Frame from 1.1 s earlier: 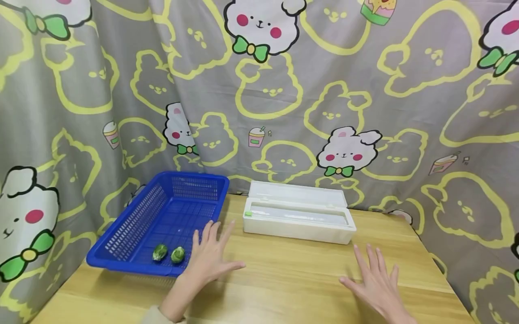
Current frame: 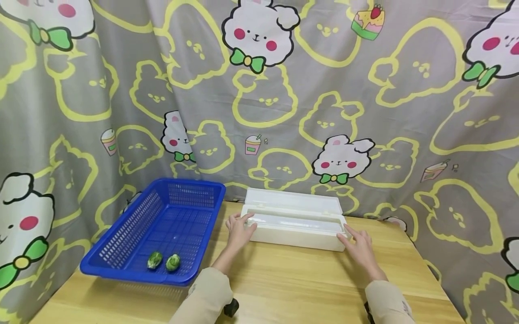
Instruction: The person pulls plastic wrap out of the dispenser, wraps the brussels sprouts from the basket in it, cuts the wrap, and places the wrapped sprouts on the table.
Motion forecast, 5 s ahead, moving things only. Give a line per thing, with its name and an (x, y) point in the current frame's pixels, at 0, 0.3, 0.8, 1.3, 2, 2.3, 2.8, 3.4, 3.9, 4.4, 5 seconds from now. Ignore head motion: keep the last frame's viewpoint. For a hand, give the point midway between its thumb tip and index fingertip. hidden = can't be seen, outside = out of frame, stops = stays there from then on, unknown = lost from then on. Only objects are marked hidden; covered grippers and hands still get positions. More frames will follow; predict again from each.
clear plastic wrap sheet: (295, 224) (295, 224) (295, 225) (297, 222) (295, 221) (296, 220) (297, 218) (298, 216) (299, 214) (301, 211) (303, 208)
left hand: (256, 218) (255, 219) (256, 222) (259, 214) (255, 214) (254, 210) (254, 207) (254, 200) (255, 194) (255, 188) (254, 182)
right hand: (344, 230) (338, 229) (337, 230) (338, 223) (340, 222) (342, 219) (345, 215) (350, 210) (355, 203) (359, 196) (365, 191)

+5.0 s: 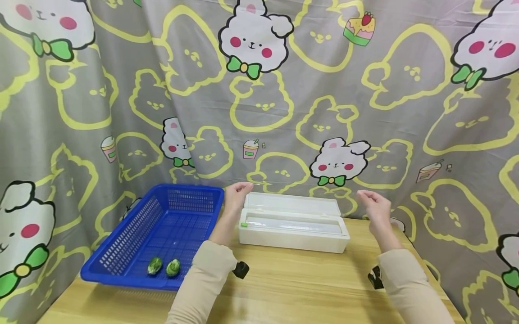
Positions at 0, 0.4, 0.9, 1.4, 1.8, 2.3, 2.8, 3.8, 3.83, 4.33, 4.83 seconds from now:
clear plastic wrap sheet: (300, 209) (301, 206) (302, 204) (303, 203) (304, 202) (307, 201) (308, 200) (314, 205) (314, 206) (317, 234) (311, 269)
left hand: (252, 185) (251, 180) (251, 177) (252, 173) (251, 170) (252, 168) (251, 166) (250, 175) (250, 177) (252, 227) (251, 295)
right hand: (361, 191) (365, 186) (369, 184) (376, 182) (380, 180) (386, 178) (396, 178) (416, 193) (417, 196) (420, 247) (409, 299)

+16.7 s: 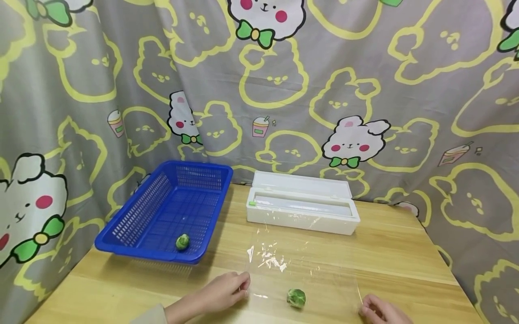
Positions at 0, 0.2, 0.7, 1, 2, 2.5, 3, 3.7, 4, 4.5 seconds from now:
clear plastic wrap sheet: (300, 265) (301, 262) (301, 259) (302, 260) (302, 260) (303, 261) (302, 259) (302, 254) stops
green brussels sprout: (297, 298) (297, 298) (297, 298) (297, 298) (297, 298) (297, 290) (297, 290) (297, 285) (296, 280) (296, 276)
left hand: (246, 296) (247, 294) (248, 287) (248, 288) (252, 291) (294, 294) (295, 293) (294, 283) (294, 286) (293, 278)

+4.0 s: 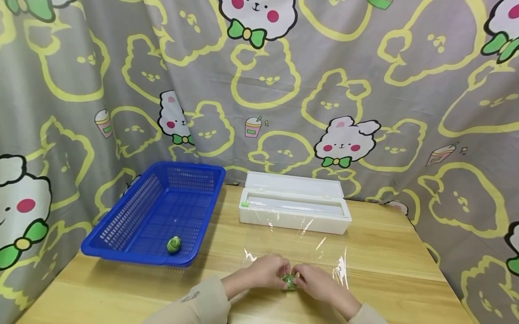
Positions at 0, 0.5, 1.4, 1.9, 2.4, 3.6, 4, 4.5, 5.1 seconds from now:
clear plastic wrap sheet: (295, 254) (295, 250) (295, 246) (295, 242) (294, 239) (294, 235) stops
green brussels sprout: (289, 281) (289, 276) (291, 268) (290, 264) (289, 260) (289, 251) (289, 247) (289, 244) (289, 239)
left hand: (287, 286) (286, 278) (288, 272) (288, 266) (287, 263) (288, 253) (289, 249) (287, 246) (288, 240)
right hand: (293, 283) (292, 278) (295, 269) (293, 269) (292, 261) (293, 255) (291, 251) (292, 246) (292, 242)

